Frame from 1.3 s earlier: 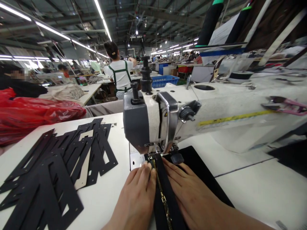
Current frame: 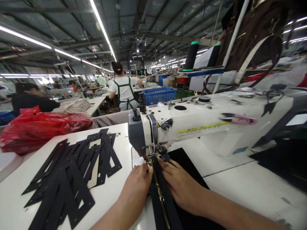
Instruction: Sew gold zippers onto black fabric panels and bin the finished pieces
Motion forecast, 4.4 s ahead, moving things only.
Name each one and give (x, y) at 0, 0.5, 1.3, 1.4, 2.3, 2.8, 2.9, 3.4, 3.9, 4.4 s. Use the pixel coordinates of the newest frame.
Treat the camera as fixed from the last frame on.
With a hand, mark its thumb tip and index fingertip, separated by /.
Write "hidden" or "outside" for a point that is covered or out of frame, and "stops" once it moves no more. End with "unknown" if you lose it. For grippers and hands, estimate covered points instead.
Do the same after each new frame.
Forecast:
black fabric panel with gold zipper: (169, 194) (178, 195) (176, 181) (175, 178) (164, 181) (166, 181) (167, 183) (172, 171) (174, 167) (171, 160)
left hand: (149, 177)/(155, 169) (148, 191)/(156, 184) (148, 179)/(156, 175) (148, 177)/(156, 173) (143, 188)/(153, 169) (149, 186)/(156, 174) (149, 185)/(157, 175) (150, 192)/(158, 186) (151, 188)/(161, 184) (150, 173)/(157, 172)
right hand: (166, 184)/(152, 172) outside (172, 212)/(161, 216) (170, 207)/(162, 212) (157, 173)/(154, 172) (158, 164)/(158, 167) (158, 160)/(158, 164) (167, 207)/(158, 201) (164, 200)/(159, 200) (159, 183)/(155, 183)

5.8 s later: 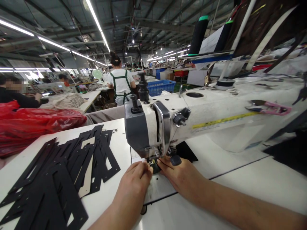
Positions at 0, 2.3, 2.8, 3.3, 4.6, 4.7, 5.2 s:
black fabric panel with gold zipper: (180, 151) hidden (185, 174) (189, 179) (182, 183) (182, 183) (181, 177)

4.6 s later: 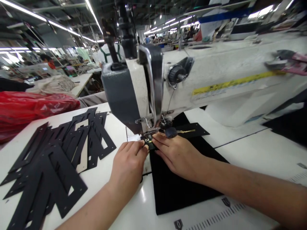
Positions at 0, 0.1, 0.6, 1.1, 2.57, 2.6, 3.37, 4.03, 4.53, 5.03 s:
black fabric panel with gold zipper: (175, 157) (175, 156) (175, 152) (174, 148) (180, 196) (180, 195) (177, 200) (178, 197) (176, 186) (178, 176)
left hand: (146, 151)/(148, 149) (145, 149)/(148, 148) (144, 146)/(145, 147) (142, 145)/(144, 147) (164, 164)/(169, 157) (165, 163)/(170, 158) (161, 174)/(171, 166) (158, 170)/(163, 161) (149, 160)/(159, 154) (147, 200)/(153, 197)
right hand: (158, 149)/(151, 141) (157, 148)/(150, 141) (156, 146)/(149, 142) (154, 145)/(149, 143) (209, 168)/(197, 169) (209, 166)/(198, 169) (207, 179)/(194, 180) (206, 180)/(196, 181) unknown

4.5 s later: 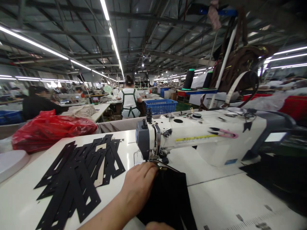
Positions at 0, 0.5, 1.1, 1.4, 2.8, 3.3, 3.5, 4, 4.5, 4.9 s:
black fabric panel with gold zipper: (168, 192) (172, 195) (170, 181) (179, 175) (175, 186) (177, 163) (176, 164) (174, 163) (176, 199) (175, 200)
left hand: (154, 173)/(160, 172) (151, 201)/(154, 204) (152, 166)/(151, 169) (152, 180)/(154, 181) (151, 184)/(161, 179) (150, 166)/(151, 167) (152, 166)/(153, 167) (151, 166)/(153, 168) (152, 208)/(165, 199) (149, 189)/(155, 187)

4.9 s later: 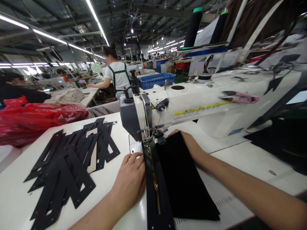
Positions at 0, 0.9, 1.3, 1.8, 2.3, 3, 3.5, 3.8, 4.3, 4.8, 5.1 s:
black fabric panel with gold zipper: (173, 178) (171, 176) (175, 177) (172, 182) (174, 184) (170, 179) (170, 174) (173, 175) (173, 173) (186, 179) (176, 170)
left hand: (145, 171)/(151, 168) (143, 170)/(150, 165) (146, 170)/(151, 165) (143, 170)/(151, 157) (145, 168)/(152, 158) (144, 169)/(151, 156) (142, 170)/(150, 156) (142, 169)/(151, 158) (148, 202)/(159, 188) (155, 171)/(154, 175) (149, 166)/(149, 166)
right hand: (175, 140)/(170, 138) (179, 130)/(178, 138) (173, 136)/(174, 137) (157, 160)/(149, 152) (158, 159)/(152, 150) (160, 170)/(151, 157) (158, 168)/(153, 165) (160, 171)/(158, 176) (167, 228)/(162, 205) (162, 165)/(172, 176) (168, 162)/(167, 170)

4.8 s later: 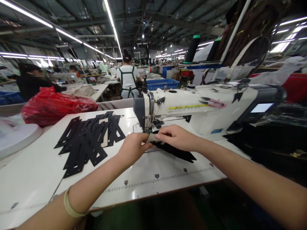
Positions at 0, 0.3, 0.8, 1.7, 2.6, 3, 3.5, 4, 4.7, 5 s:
black fabric panel with gold zipper: (170, 147) (165, 140) (162, 140) (163, 137) (164, 145) (163, 147) (160, 146) (160, 139) (159, 137) (159, 136)
left hand: (152, 144)/(150, 146) (148, 137)/(148, 137) (151, 138)/(150, 139) (150, 151)/(149, 155) (151, 155)/(153, 145) (150, 154)/(153, 145) (147, 149)/(151, 146) (146, 144)/(150, 141) (144, 146)/(150, 143) (145, 146)/(150, 144)
right hand: (156, 136)/(162, 144) (161, 135)/(159, 140) (163, 139)/(159, 142) (155, 155)/(153, 150) (157, 155)/(153, 159) (153, 153)/(149, 144) (153, 149)/(148, 140) (151, 143)/(147, 136) (152, 140)/(149, 141) (153, 142)/(148, 136)

